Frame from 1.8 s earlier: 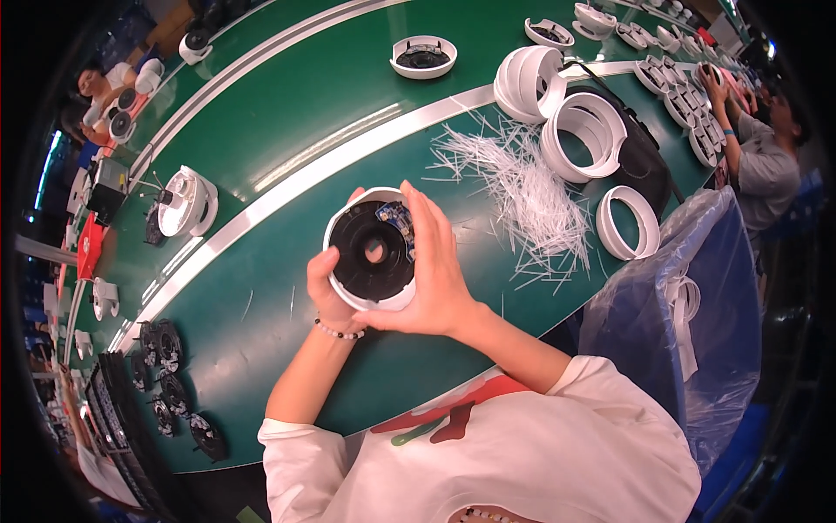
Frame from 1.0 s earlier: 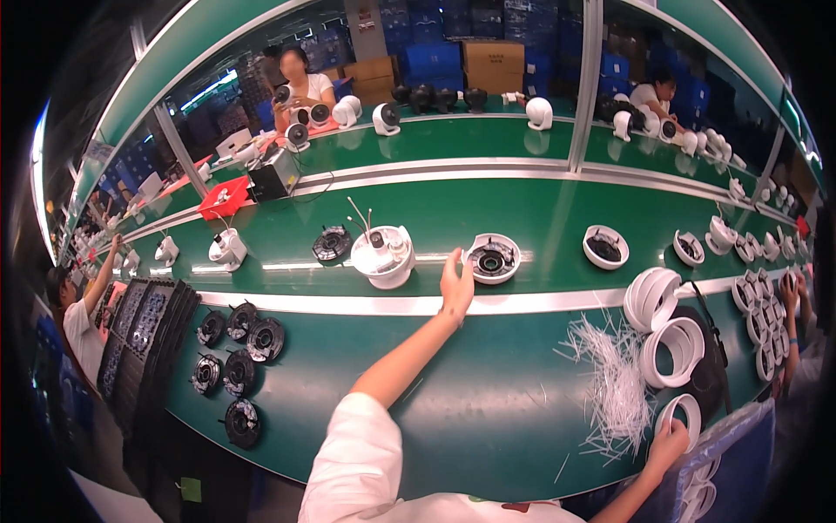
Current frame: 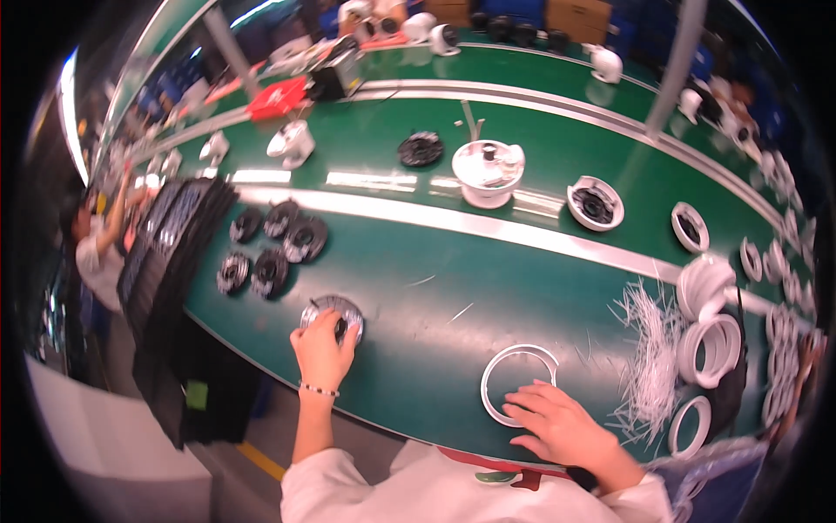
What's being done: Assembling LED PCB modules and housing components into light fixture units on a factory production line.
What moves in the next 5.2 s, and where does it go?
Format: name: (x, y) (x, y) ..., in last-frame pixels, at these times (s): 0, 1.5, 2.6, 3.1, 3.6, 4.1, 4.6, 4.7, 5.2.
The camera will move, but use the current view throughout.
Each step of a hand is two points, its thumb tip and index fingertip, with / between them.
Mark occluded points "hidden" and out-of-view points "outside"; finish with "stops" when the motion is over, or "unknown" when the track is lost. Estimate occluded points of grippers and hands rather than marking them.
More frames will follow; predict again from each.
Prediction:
white housing ring: (520, 384) hidden (527, 383) (527, 383) (611, 343) (575, 402) (575, 402) (575, 402) (578, 394)
black disc LED module: (421, 148) (421, 148) (421, 148) (517, 166) (527, 251) (517, 306) (526, 306) stops
left hand: (356, 328)/(340, 315) (631, 513)/(636, 514) (551, 301)/(557, 304) (516, 152)/(498, 130) (538, 235)/(545, 218) (522, 271)/(511, 255) (522, 287)/(521, 283) stops
right hand: (521, 435)/(511, 413) (375, 344)/(363, 334) (547, 357)/(562, 339) (502, 424)/(532, 351) (567, 389)/(633, 318) (533, 455)/(536, 421) (526, 432)/(576, 365) (518, 435)/(566, 363) (527, 426)/(584, 363)

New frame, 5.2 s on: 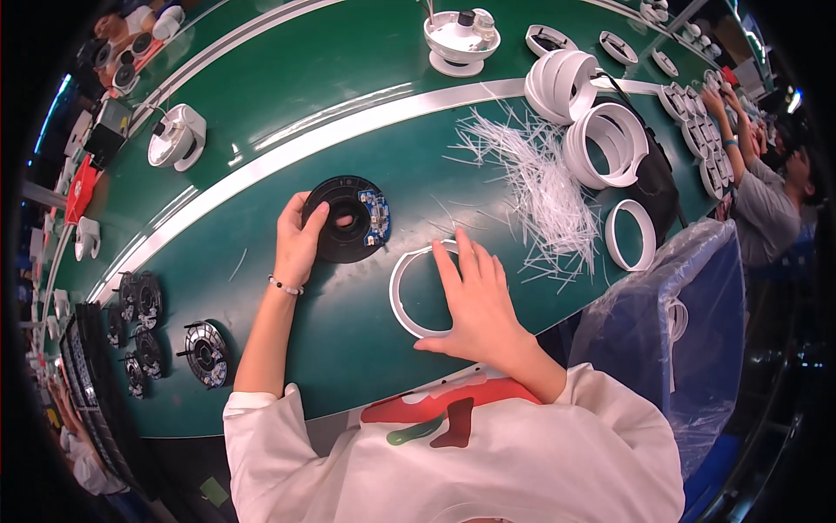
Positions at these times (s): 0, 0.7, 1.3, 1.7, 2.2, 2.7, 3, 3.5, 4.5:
white housing ring: (432, 290) (380, 234) (364, 240) (431, 205) (393, 114) (351, 71) (344, 73) stops
white housing ring: (630, 235) (630, 235) (630, 235) (630, 235) (630, 235) (630, 234) (596, 210) (378, 303) (424, 244)
black disc LED module: (206, 354) (206, 354) (206, 354) (206, 354) (206, 354) (206, 354) (206, 354) (219, 337) (321, 226)
black disc LED module: (346, 218) (379, 235) (365, 241) (410, 210) (391, 122) (352, 73) (340, 76) stops
left hand: (326, 203)/(326, 198) (311, 205)/(371, 188) (283, 214)/(366, 193) (342, 211)/(366, 156) (337, 98)/(364, 91) (321, 83)/(310, 80) (178, 297)/(166, 272) (204, 342)/(199, 341) (317, 254)/(294, 229)
right hand: (430, 338)/(440, 241) (376, 293)/(436, 168) (372, 301)/(384, 171) (361, 278)/(436, 161) (545, 218)/(595, 172) (613, 243)/(619, 239) (572, 263)/(579, 256) (444, 302)/(426, 297) (416, 295)/(454, 194)

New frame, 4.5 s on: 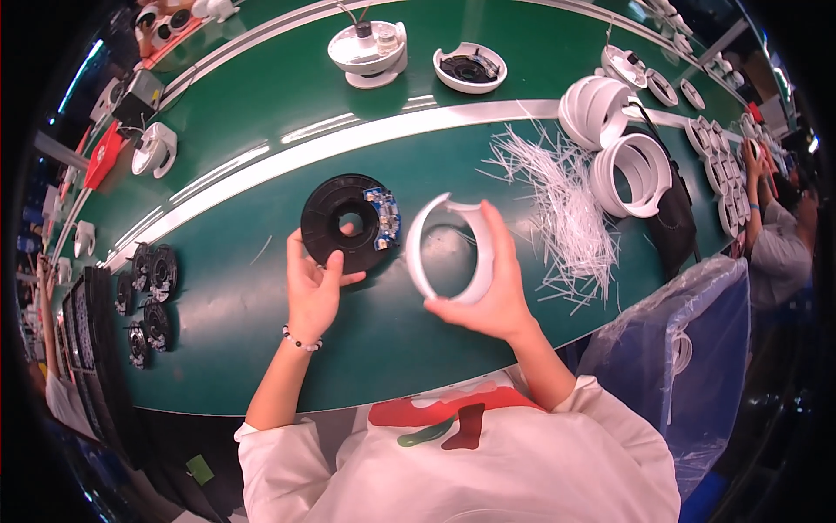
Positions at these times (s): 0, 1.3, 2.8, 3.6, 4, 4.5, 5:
white housing ring: (449, 252) (389, 254) (418, 76) stops
black disc LED module: (350, 224) (390, 253) (417, 77) stops
black disc LED module: (163, 272) (163, 272) (186, 276) (260, 236) (347, 201) (388, 238) (385, 237)
white housing ring: (632, 175) (632, 175) (449, 230) (385, 280) (437, 212) (390, 233) (389, 238)
left hand: (342, 250)/(322, 223) (338, 224)/(408, 204) (216, 268)/(204, 275) (244, 229)/(238, 217) (334, 217)/(313, 190) (338, 195)/(390, 192) (318, 202)/(379, 177)
right hand: (436, 301)/(484, 207) (405, 317)/(436, 188) (486, 287)/(496, 264) (397, 337)/(394, 234) (411, 272)/(482, 172) (377, 299)/(444, 174) (383, 308)/(438, 170)

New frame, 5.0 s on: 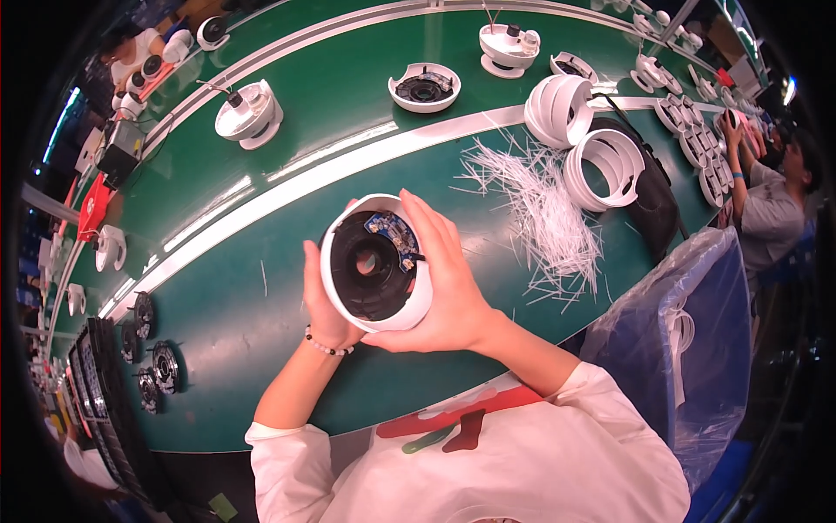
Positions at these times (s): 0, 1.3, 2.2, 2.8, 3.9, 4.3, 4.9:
black disc LED module: (372, 264) (229, 160) (357, 107) stops
black disc LED module: (165, 367) (165, 367) (174, 367) (165, 304) (364, 247) (350, 257) (355, 241)
white housing ring: (376, 264) (233, 158) (357, 106) stops
white housing ring: (605, 170) (611, 164) (533, 149) (394, 315) (362, 246) (347, 257) (354, 241)
left hand: (305, 238)/(360, 207) (212, 170)/(228, 156) (170, 347)/(156, 353) (195, 270)/(184, 254) (301, 227)/(368, 204) (294, 234)/(357, 205) (314, 234)/(342, 201)
right hand: (378, 332)/(412, 196) (590, 180)/(606, 170) (562, 205)/(560, 196) (433, 341)/(414, 262) (369, 305)/(420, 177) (367, 310)/(390, 185) (350, 295)/(416, 191)

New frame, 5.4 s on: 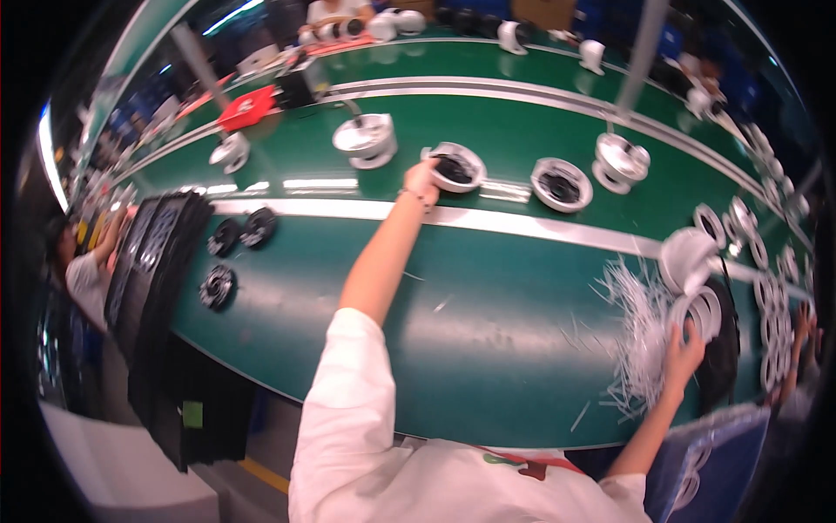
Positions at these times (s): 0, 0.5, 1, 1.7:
black disc LED module: (259, 228) (259, 227) (293, 256) (317, 247)
white housing ring: (694, 318) (681, 330) (482, 349) (483, 351)
left hand: (433, 156)/(436, 155) (273, 216)/(267, 212) (298, 245)/(286, 229) (316, 238)/(307, 226)
right hand: (678, 327)/(690, 320) (675, 331)/(675, 328) (508, 386)/(503, 379) (482, 399)/(486, 390)

